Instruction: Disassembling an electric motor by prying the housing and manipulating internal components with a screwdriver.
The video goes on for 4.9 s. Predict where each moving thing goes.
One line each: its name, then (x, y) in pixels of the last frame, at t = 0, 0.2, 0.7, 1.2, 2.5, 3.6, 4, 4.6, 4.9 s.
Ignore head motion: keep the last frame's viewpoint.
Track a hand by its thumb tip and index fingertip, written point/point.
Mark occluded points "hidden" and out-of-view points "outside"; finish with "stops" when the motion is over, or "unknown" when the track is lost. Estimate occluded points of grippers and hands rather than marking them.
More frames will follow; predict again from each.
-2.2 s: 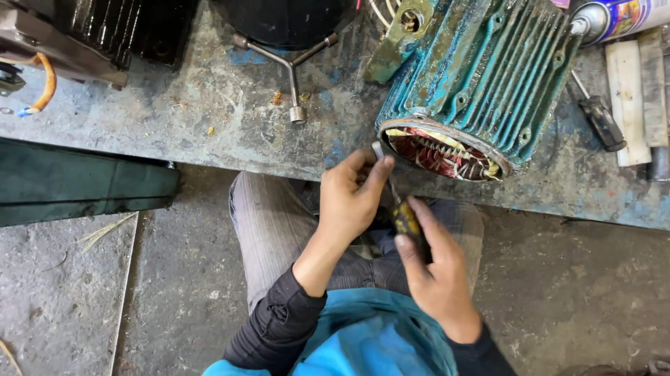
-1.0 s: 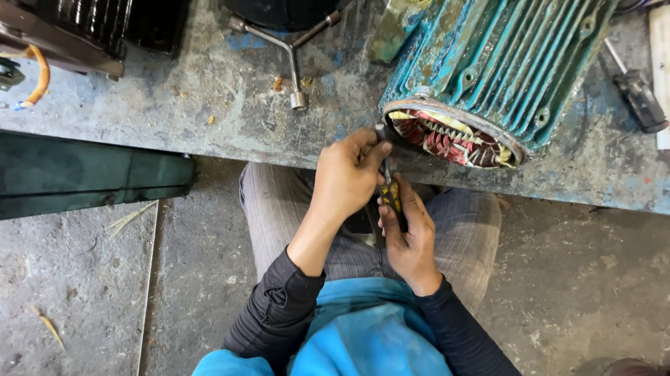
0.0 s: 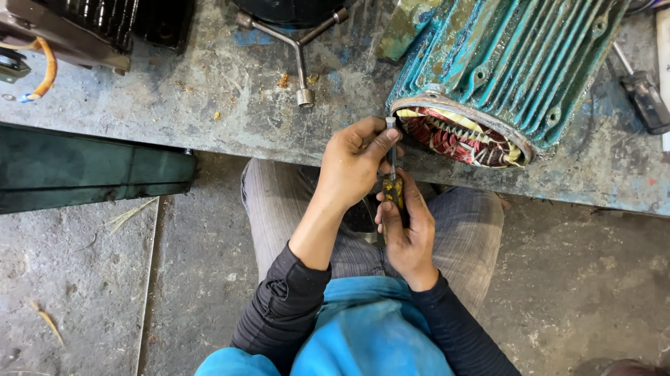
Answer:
left hand: (393, 130)/(397, 137) (391, 127)/(397, 136) (392, 126)/(395, 133) (395, 124)/(401, 130) (399, 121)/(399, 137) (390, 124)/(394, 137) (394, 122)/(398, 134) (394, 119)/(397, 132) (394, 116)/(395, 132)

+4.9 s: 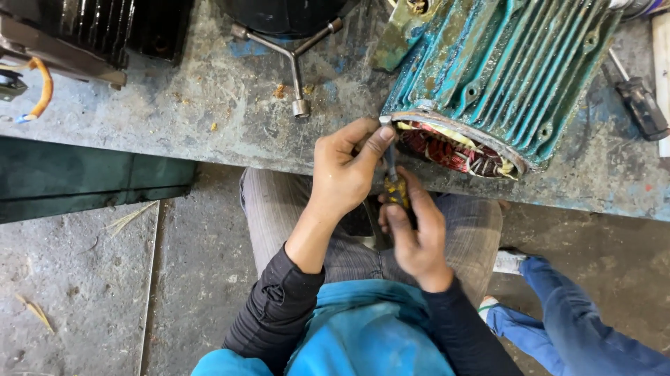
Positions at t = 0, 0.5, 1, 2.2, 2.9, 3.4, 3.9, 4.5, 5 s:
yellow and black handled flat screwdriver: (395, 186) (424, 189) (436, 191) (432, 194) (426, 193) (421, 193) (483, 240) (503, 235) (495, 232)
left hand: (389, 128)/(390, 144) (394, 129)/(398, 144) (401, 134)/(404, 152) (403, 136)/(404, 156) (400, 133)/(405, 152) (386, 134)/(394, 152) (463, 201)/(461, 212) (472, 193)/(481, 199) (468, 188)/(478, 198)
right hand: (394, 205)/(399, 172) (434, 207)/(432, 174) (444, 210)/(443, 174) (441, 215)/(438, 181) (432, 212)/(431, 176) (428, 213)/(425, 176) (484, 285)/(495, 236) (518, 280)/(516, 239) (507, 275)/(505, 237)

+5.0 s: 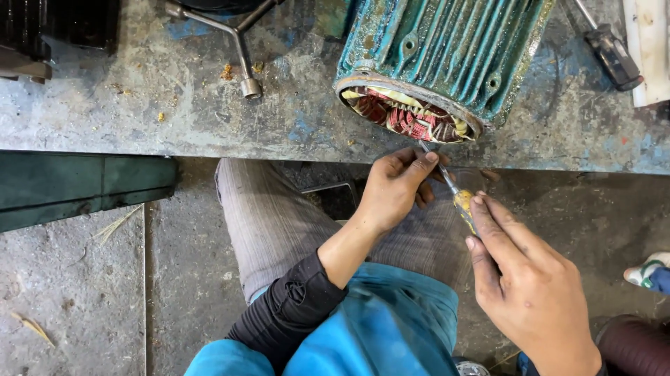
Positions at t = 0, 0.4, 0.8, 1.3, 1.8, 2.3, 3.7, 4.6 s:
yellow and black handled flat screwdriver: (462, 198) (461, 198) (458, 196) (451, 192) (447, 194) (447, 192) (437, 185) (426, 179)
left hand: (432, 156)/(445, 166) (433, 157)/(439, 167) (427, 152)/(437, 159) (420, 151)/(432, 158) (419, 152)/(430, 160) (419, 149)/(427, 161) (404, 140)/(417, 153) (391, 137)/(407, 150)
right hand: (475, 241)/(470, 202) (478, 242)/(474, 202) (475, 237)/(472, 196) (465, 234)/(459, 197) (462, 235)/(458, 198) (460, 235)/(457, 196) (457, 215)/(448, 180) (442, 215)/(432, 185)

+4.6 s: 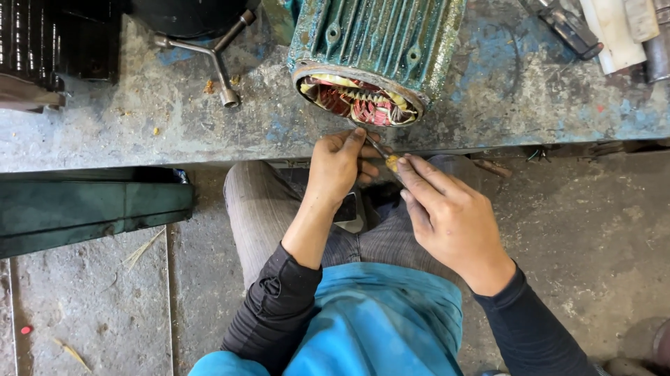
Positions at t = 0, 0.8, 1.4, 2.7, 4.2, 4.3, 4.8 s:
yellow and black handled flat screwdriver: (394, 162) (383, 160) (388, 164) (378, 170) (357, 165) (356, 165) (336, 141)
left hand: (360, 128)/(378, 140) (354, 129)/(367, 145) (360, 131)/(371, 148) (342, 133)/(340, 131) (324, 123)/(327, 122) (323, 123)/(326, 121) (312, 115)/(314, 111)
right hand: (407, 192)/(395, 165) (395, 189)/(387, 159) (400, 194)/(393, 163) (389, 195)/(385, 169) (365, 189)/(365, 166) (364, 188)/(364, 165) (343, 167)/(340, 142)

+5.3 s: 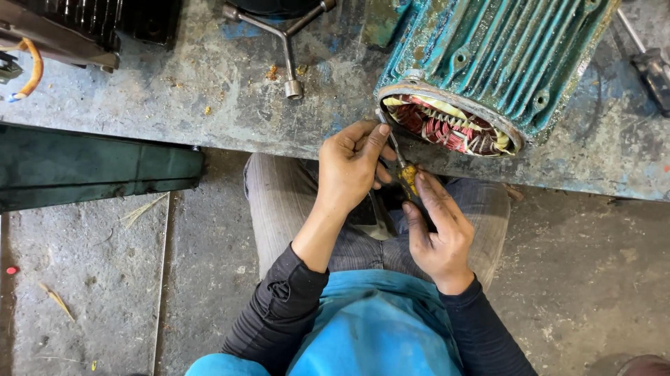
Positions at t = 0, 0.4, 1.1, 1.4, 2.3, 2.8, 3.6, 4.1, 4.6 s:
yellow and black handled flat screwdriver: (408, 173) (409, 178) (417, 191) (417, 194) (412, 187) (428, 197) (471, 221) (475, 213) (482, 217)
left hand: (384, 126)/(389, 129) (383, 127)/(390, 131) (400, 139)/(397, 137) (401, 140)/(390, 156) (405, 157)/(389, 134) (421, 170)/(393, 137) (468, 190)/(441, 153) (451, 174)/(445, 162) (465, 173)/(453, 168)
right hand: (410, 202)/(416, 177) (410, 204)/(420, 181) (421, 214)/(429, 191) (419, 222)/(429, 197) (410, 212)/(420, 187) (425, 223)/(433, 200) (472, 243)/(478, 221) (480, 244)/(485, 223) (488, 248)/(491, 225)

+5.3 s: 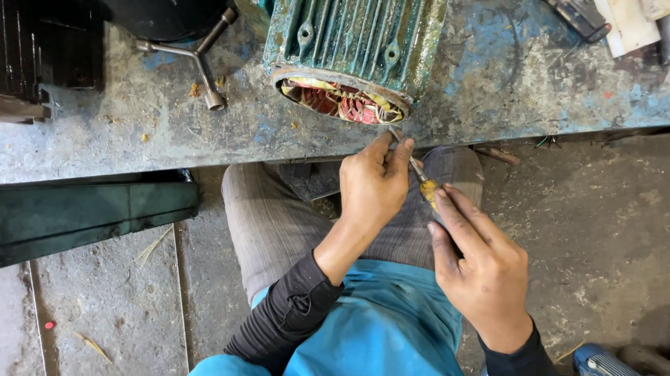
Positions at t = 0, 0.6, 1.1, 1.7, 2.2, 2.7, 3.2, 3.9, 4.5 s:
yellow and black handled flat screwdriver: (428, 188) (421, 183) (431, 204) (391, 207) (401, 204) (412, 204) (402, 204) (407, 204) (407, 195)
left hand: (407, 145)/(401, 154) (400, 139)/(401, 157) (412, 153)/(404, 150) (395, 143)/(393, 138) (405, 137)/(404, 161) (416, 137)/(418, 143) (405, 136)/(404, 149) (408, 137)/(415, 143) (416, 131)/(423, 136)
right hand: (435, 224)/(436, 196) (433, 216)/(428, 190) (434, 231)/(438, 194) (388, 224)/(381, 209) (398, 224)/(387, 209) (407, 226)/(398, 205) (402, 224)/(392, 208) (400, 225)/(403, 200) (395, 206)/(407, 181)

